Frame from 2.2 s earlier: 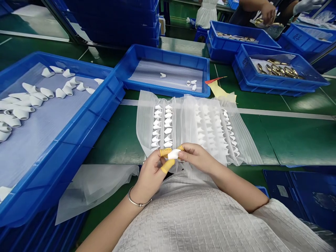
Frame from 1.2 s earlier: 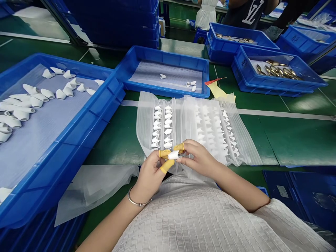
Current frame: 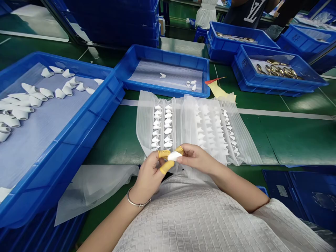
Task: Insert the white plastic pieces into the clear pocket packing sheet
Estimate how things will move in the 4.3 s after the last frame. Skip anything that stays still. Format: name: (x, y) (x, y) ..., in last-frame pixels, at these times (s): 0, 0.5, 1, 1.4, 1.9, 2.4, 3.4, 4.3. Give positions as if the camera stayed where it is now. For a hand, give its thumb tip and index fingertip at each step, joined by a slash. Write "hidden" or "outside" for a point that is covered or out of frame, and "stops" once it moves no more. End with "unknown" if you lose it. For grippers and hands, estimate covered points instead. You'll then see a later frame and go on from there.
white plastic piece: (174, 156) (173, 157) (178, 163) (179, 140) (179, 144) stops
left hand: (171, 160)/(169, 156) (172, 160)/(169, 159) (178, 168)/(175, 167) (160, 154)/(159, 147) (157, 151)/(161, 145) (164, 154)/(167, 144) (176, 165)/(172, 159) (173, 161)/(170, 156)
right hand: (174, 159)/(176, 158) (174, 160)/(176, 159) (178, 156)/(178, 161) (183, 140)/(184, 143) (183, 143)/(185, 148) (165, 166)/(170, 170) (176, 145)/(180, 153) (176, 155)/(178, 158)

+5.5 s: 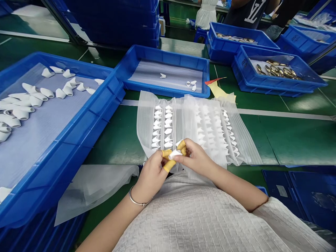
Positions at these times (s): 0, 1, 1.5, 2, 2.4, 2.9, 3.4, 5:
white plastic piece: (175, 154) (174, 158) (174, 159) (174, 159) (174, 158) (173, 160) (173, 159) (197, 90)
left hand: (173, 160)/(169, 159) (175, 164)/(174, 155) (175, 164)/(174, 156) (175, 164)/(173, 157) (174, 163)/(171, 158) (172, 163)/(166, 159) (170, 162)/(165, 156) (2, 137)/outside
right hand: (173, 157)/(179, 153) (175, 157)/(177, 156) (177, 158)/(178, 159) (180, 156)/(178, 159) (174, 159)/(176, 157) (172, 156)/(171, 157) (167, 152)/(168, 154) unknown

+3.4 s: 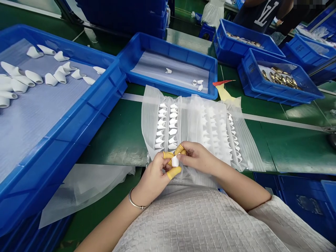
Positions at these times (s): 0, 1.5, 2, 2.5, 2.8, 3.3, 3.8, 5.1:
white plastic piece: (175, 161) (204, 91) stops
white plastic piece: hidden hidden hidden (50, 145) (165, 155) (179, 160) (198, 161) (193, 160)
white plastic piece: hidden hidden hidden hidden hidden (170, 151) (176, 165) (174, 167)
left hand: (178, 167)/(173, 160) outside outside (48, 115)/(62, 112) (158, 134)/(161, 133) (165, 137)/(172, 142) (187, 168)/(187, 152) (186, 165)/(181, 157)

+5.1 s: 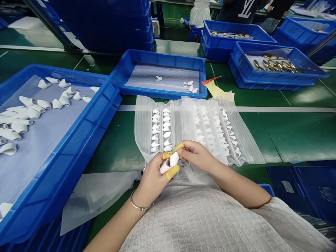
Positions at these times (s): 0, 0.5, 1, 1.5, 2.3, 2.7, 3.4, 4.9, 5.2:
white plastic piece: (174, 159) (176, 161) (176, 162) (176, 162) (198, 88) stops
white plastic piece: (165, 167) (167, 170) (167, 170) (166, 170) (161, 165) (163, 161) (175, 159) (172, 158) (173, 157)
left hand: (176, 165)/(172, 158) (176, 166)/(168, 170) (176, 166)/(170, 168) (175, 167)/(174, 162) (159, 152)/(168, 157) (156, 144)/(171, 156) (176, 164)/(173, 156) (173, 163)/(170, 157) (172, 163)/(169, 157)
right hand: (176, 151)/(178, 155) (179, 158)/(183, 160) (178, 160)/(185, 160) (180, 157)/(182, 160) (193, 99)/(194, 98) (168, 165)/(167, 166) (174, 150)/(180, 155) (174, 164)/(174, 155) (176, 163)/(174, 154)

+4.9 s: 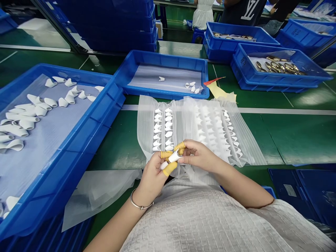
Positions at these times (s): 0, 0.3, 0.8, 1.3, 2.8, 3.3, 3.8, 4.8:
right hand: (176, 162)/(175, 154) (178, 162)/(176, 153) (177, 162)/(176, 156) (181, 143)/(179, 155) (179, 155)/(182, 162) (179, 165)/(176, 155) (179, 164)/(177, 157) (174, 159)/(179, 156)

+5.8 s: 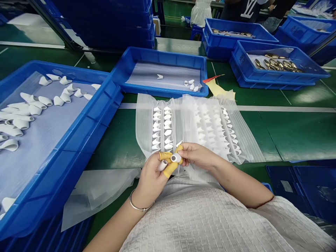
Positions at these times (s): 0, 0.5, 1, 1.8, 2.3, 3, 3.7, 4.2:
white plastic piece: (176, 158) (179, 136) (179, 137) stops
white plastic piece: (163, 165) (154, 154) (166, 157) (174, 154) (175, 157) (173, 154) stops
left hand: (173, 161)/(170, 157) (160, 153)/(160, 146) (161, 147)/(171, 157) (176, 162)/(172, 156) (178, 164)/(175, 155) (171, 159)/(168, 156) stops
right hand: (177, 150)/(179, 155) (182, 133)/(183, 137) (175, 145)/(174, 145) (168, 159)/(180, 156) (176, 143)/(179, 153) (175, 158)/(175, 147) (174, 156)/(175, 151) (175, 157)/(177, 154)

